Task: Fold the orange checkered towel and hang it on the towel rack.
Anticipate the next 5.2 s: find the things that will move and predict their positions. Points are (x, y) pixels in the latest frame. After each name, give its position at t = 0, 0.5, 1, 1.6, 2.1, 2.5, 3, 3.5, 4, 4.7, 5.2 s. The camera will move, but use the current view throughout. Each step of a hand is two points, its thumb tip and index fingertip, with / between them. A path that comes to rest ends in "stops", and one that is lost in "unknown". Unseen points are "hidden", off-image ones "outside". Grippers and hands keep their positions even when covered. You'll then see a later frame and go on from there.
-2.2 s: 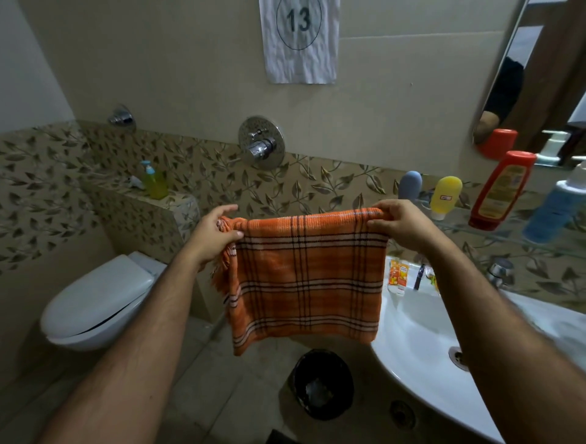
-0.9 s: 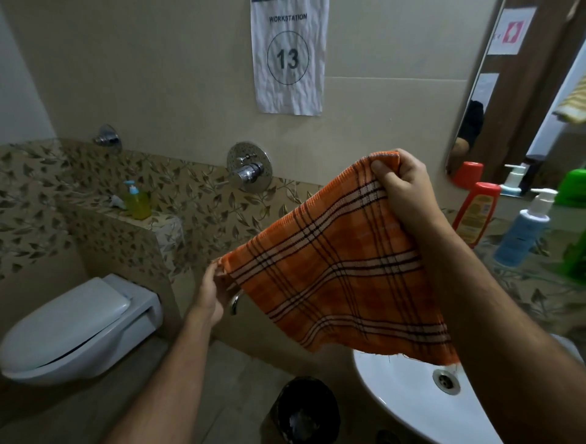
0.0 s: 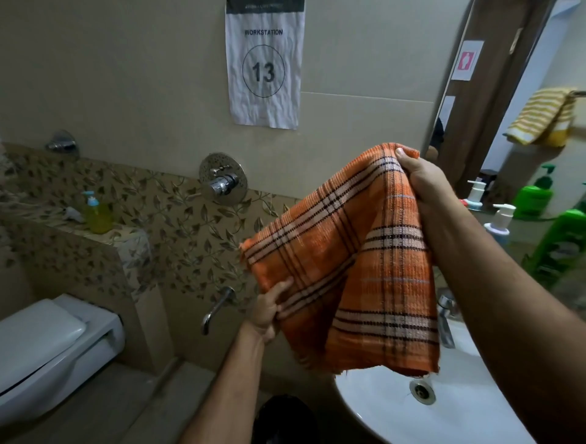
orange checkered towel: (353, 265) (317, 255) (272, 291) (273, 310) (270, 295) (291, 279) (300, 324) (311, 328) (297, 330) (297, 341) (383, 308)
left hand: (300, 287)/(301, 281) (252, 204)/(273, 206) (213, 246)/(224, 256) (200, 286)/(169, 273) (192, 282)/(197, 263) (209, 288)/(204, 287) (304, 259)/(297, 244) (334, 286)/(320, 254) (288, 254)/(309, 268) (301, 262)/(315, 276) (369, 229)/(382, 238)
right hand: (393, 153)/(388, 159) (414, 153)/(384, 178) (343, 261)/(328, 267) (340, 261)/(334, 257) (342, 261)/(338, 253) (338, 211)/(341, 209) (312, 259)/(310, 226) (311, 215)/(317, 225) (302, 258)/(303, 256) (305, 261)/(299, 262) (444, 232)/(470, 220)

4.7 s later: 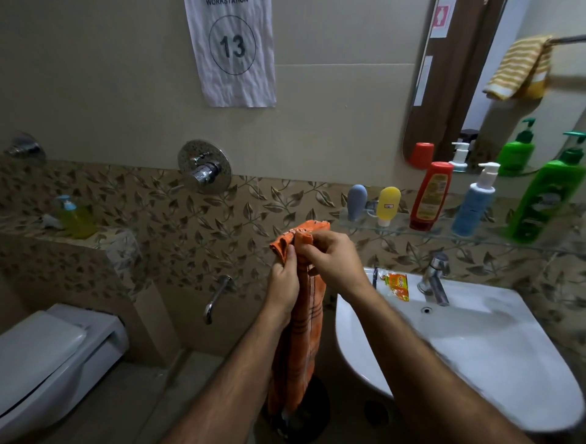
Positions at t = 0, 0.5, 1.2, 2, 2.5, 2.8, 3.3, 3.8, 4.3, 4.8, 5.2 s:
orange checkered towel: (302, 320) (379, 278) outside outside outside outside outside outside outside outside outside
left hand: (297, 243)/(312, 256) (361, 202)/(374, 209) outside outside outside outside outside outside outside outside outside
right hand: (301, 242)/(295, 244) (435, 197)/(459, 182) outside outside outside outside outside outside outside outside outside

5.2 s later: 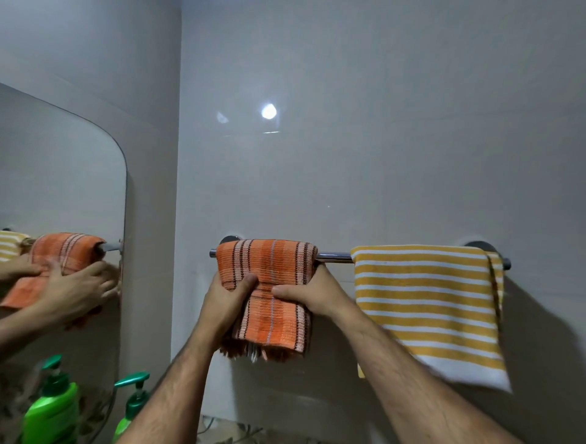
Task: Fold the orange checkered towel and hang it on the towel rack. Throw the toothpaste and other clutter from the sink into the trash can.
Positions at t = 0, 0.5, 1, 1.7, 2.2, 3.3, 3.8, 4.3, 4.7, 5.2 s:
orange checkered towel: (267, 291) (270, 294) (267, 291) (255, 296) (255, 296) hidden hidden hidden hidden hidden
left hand: (258, 272)/(251, 266) (258, 302)/(251, 299) (252, 315)/(236, 309) outside outside unknown
right hand: (271, 292)/(280, 274) (276, 308)/(281, 299) (282, 327)/(291, 312) outside/(286, 420) outside outside outside unknown

